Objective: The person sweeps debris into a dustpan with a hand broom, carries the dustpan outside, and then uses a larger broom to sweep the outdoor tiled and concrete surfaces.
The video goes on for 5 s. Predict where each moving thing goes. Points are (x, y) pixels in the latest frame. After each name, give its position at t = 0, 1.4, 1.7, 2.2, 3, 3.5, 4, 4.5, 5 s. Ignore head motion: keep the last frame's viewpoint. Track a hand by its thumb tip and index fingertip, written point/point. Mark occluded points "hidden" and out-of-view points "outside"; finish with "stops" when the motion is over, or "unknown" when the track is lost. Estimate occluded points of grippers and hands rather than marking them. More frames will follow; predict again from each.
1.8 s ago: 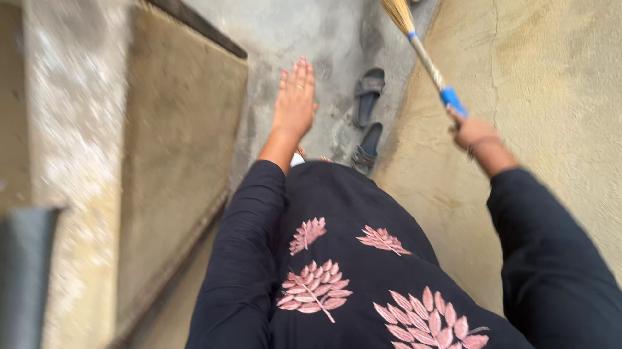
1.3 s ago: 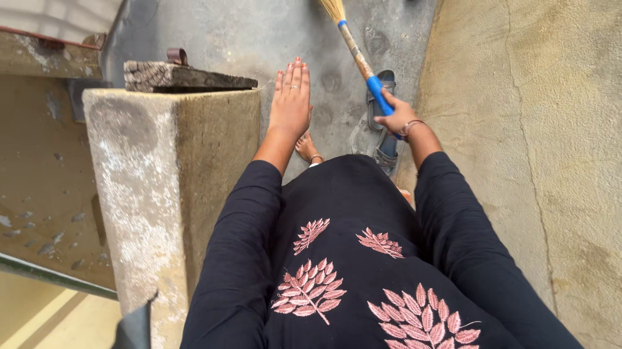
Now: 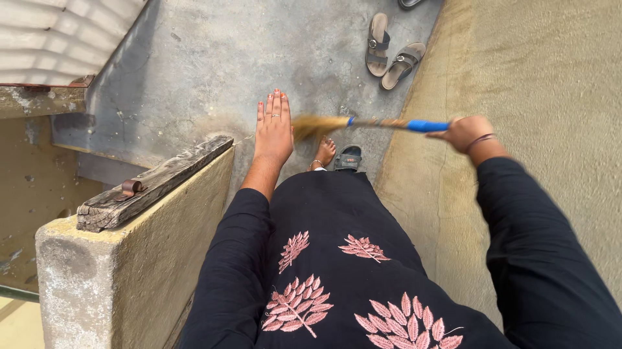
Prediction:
grass broom with blue handle: (374, 123) (226, 84) (255, 67) (177, 39) outside outside outside outside outside
left hand: (289, 127)/(281, 96) (200, 67)/(184, 33) (173, 83)/(153, 48) (157, 52)/(120, 17) (175, 32)/outside outside outside outside outside
right hand: (447, 133)/(425, 132) (286, 110)/(268, 102) (325, 88)/(307, 85) (238, 82)/(226, 66) (276, 0)/outside outside outside outside outside

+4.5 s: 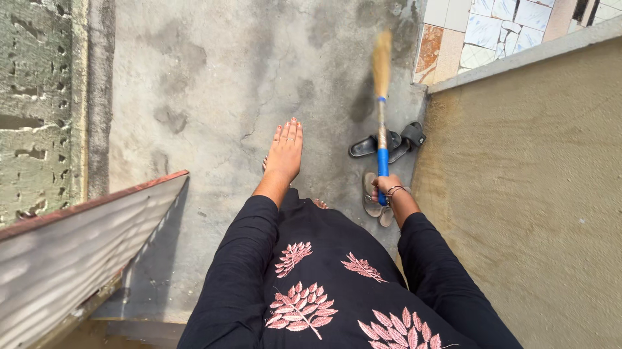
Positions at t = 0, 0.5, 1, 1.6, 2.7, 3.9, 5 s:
grass broom with blue handle: (382, 116) (312, 75) (376, 83) (304, 57) (289, 106) (159, 128) (143, 39)
left hand: (294, 149)/(297, 124) (273, 114)/(278, 92) (281, 97)/(283, 70) (302, 73)/(291, 45) (265, 89)/(243, 64) (150, 136)/(124, 121) (144, 101)/(115, 88)
right hand: (371, 180)/(374, 184) (328, 142)/(338, 144) (359, 114)/(366, 115) (379, 70)/(388, 60) (346, 92)/(352, 82) (209, 107)/(194, 105) (211, 40)/(196, 41)

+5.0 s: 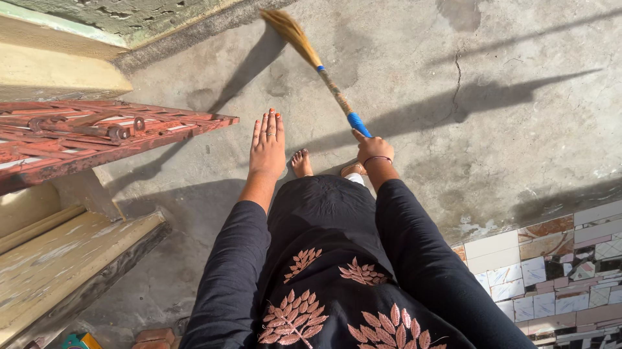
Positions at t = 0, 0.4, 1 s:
grass broom with blue handle: (331, 85) (494, 83) (476, 174)
left hand: (278, 143)/(275, 113) (374, 138)/(387, 106) (445, 115)/(471, 92)
right hand: (360, 148)/(353, 131) (458, 147)/(471, 126) (509, 241)/(494, 222)

